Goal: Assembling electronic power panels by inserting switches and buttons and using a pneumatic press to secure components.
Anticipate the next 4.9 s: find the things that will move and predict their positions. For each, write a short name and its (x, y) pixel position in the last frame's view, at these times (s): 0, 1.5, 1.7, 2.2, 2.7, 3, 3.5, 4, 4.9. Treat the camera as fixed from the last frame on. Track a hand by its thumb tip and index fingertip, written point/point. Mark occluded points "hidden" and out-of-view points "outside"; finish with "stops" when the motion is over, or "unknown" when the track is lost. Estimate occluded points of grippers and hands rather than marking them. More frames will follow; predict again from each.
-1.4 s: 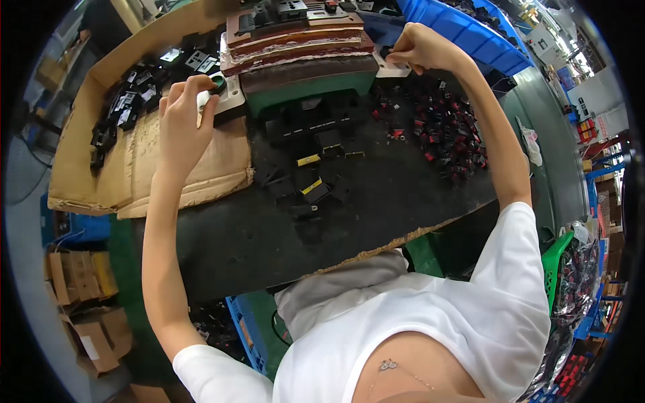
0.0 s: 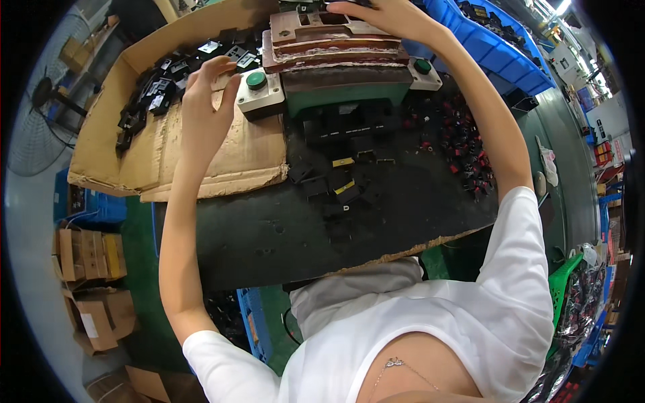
black power panel with socket and red switch: (317, 8) (340, 92) (335, 108) (336, 117) (354, 114) (349, 115) (337, 112) (328, 119) (157, 227)
black slotted panel faceplate: (351, 124) (351, 124) (351, 124) (351, 124) hidden hidden hidden hidden (335, 124)
left hand: (237, 75)/(230, 62) (285, 124)/(280, 110) (282, 129)/(285, 108) (286, 132)/(293, 108) (278, 101)/(298, 154) (267, 97)/(297, 142) (325, 127)/(344, 157) (323, 139)/(336, 148) (175, 237)/(184, 226)
right hand: (328, 12)/outside (392, 95)/(404, 44) (396, 105)/(400, 88) (397, 113)/(403, 95) (402, 92)/(408, 110) (398, 94)/(400, 113) (397, 104)/(402, 126) (403, 112)/(393, 131) (374, 132)/(368, 117)

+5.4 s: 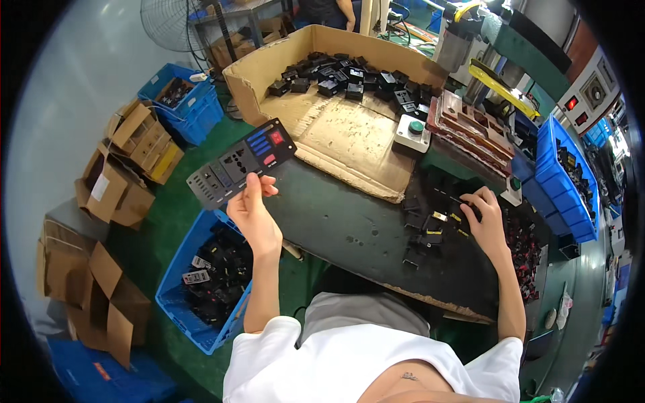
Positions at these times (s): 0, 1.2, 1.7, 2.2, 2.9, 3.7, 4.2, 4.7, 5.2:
black slotted panel faceplate: (450, 191) (466, 107) (459, 112) (466, 114) (478, 120) stops
black square power socket: hidden (339, 77) (324, 63) (330, 51) (393, 75) (481, 104) (477, 113) (475, 113) (478, 119)
left hand: (250, 176)/(262, 176) (337, 86)/(335, 67) (329, 64)/(320, 54) (323, 52)/(326, 54) (382, 63)/(381, 60) (477, 111)/(473, 91) (473, 114)/(474, 103) (471, 115)/(475, 103) (471, 122)/(473, 109)
right hand: (466, 206)/(467, 198) (483, 124)/(477, 108) (476, 128)/(477, 119) (478, 126)/(486, 126) (525, 197)/(526, 193) (521, 199)/(522, 196) (520, 198)/(521, 197) unknown

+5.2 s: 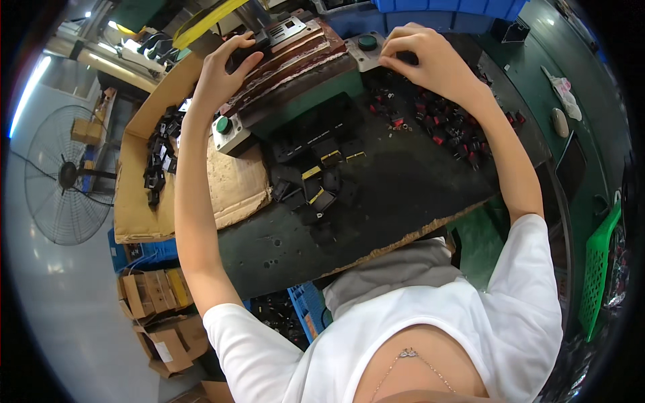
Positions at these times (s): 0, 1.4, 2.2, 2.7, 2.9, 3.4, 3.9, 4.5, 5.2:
small black USB module: hidden hidden (246, 79) (223, 59) (227, 53) (232, 54) (235, 56) (236, 57) (230, 63)
red rocker switch: hidden (373, 75) (368, 75) (358, 78) (357, 79) (360, 79) (357, 78) (362, 76) (351, 86)
left hand: (258, 55)/(248, 42) (367, 154)/(354, 151) (248, 90)/(237, 75) (225, 58)/(221, 52) (226, 57)/(224, 51) (230, 57)/(230, 51) (231, 60)/(226, 53) (230, 60)/(229, 52) (220, 133)/(217, 122)
right hand: (385, 61)/(389, 57) (369, 91)/(362, 81) (363, 91)/(355, 62) (363, 90)/(349, 74) (362, 88)/(349, 71) (364, 87)/(350, 71) (361, 86)/(346, 60) (361, 90)/(355, 65) (356, 95)/(353, 81)

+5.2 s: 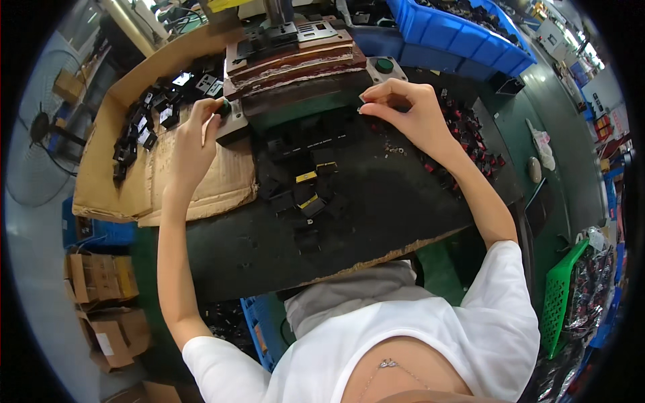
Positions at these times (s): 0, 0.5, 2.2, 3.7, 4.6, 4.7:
black slotted panel faceplate: (292, 36) (292, 36) (292, 36) (276, 40) (305, 135) (311, 133)
black square power socket: (281, 35) (281, 35) hidden (267, 38) (294, 121) (295, 120)
small black USB module: (253, 44) (253, 44) hidden (244, 48) (252, 143) (256, 142)
red rocker switch: (366, 102) (326, 19) hidden hidden (360, 123) (359, 115)
left hand: (217, 115)/(217, 102) (221, 126)/(217, 107) (208, 122)/(217, 106) (219, 115)/(211, 91) (278, 147)/(272, 120) (276, 146)/(271, 120)
right hand: (368, 112)/(369, 98) (334, 18)/(338, 15) (389, 70)/(401, 71) (284, 41)/(277, 26) (336, 126)/(335, 76) (344, 127)/(347, 83)

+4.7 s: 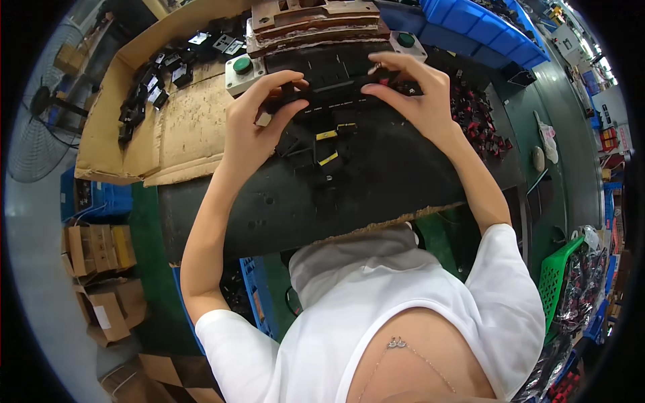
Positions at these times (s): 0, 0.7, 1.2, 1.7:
black square power socket: (326, 77) (325, 83) (327, 82) (342, 88)
small black USB module: (285, 95) (288, 101) (289, 100) (300, 92)
left hand: (301, 103)/(300, 76) (296, 108)/(298, 80) (295, 110)/(297, 80) (255, 75)/(302, 78)
right hand: (368, 90)/(375, 50) (373, 97)/(374, 64) (375, 93)/(378, 63) (378, 73)/(389, 92)

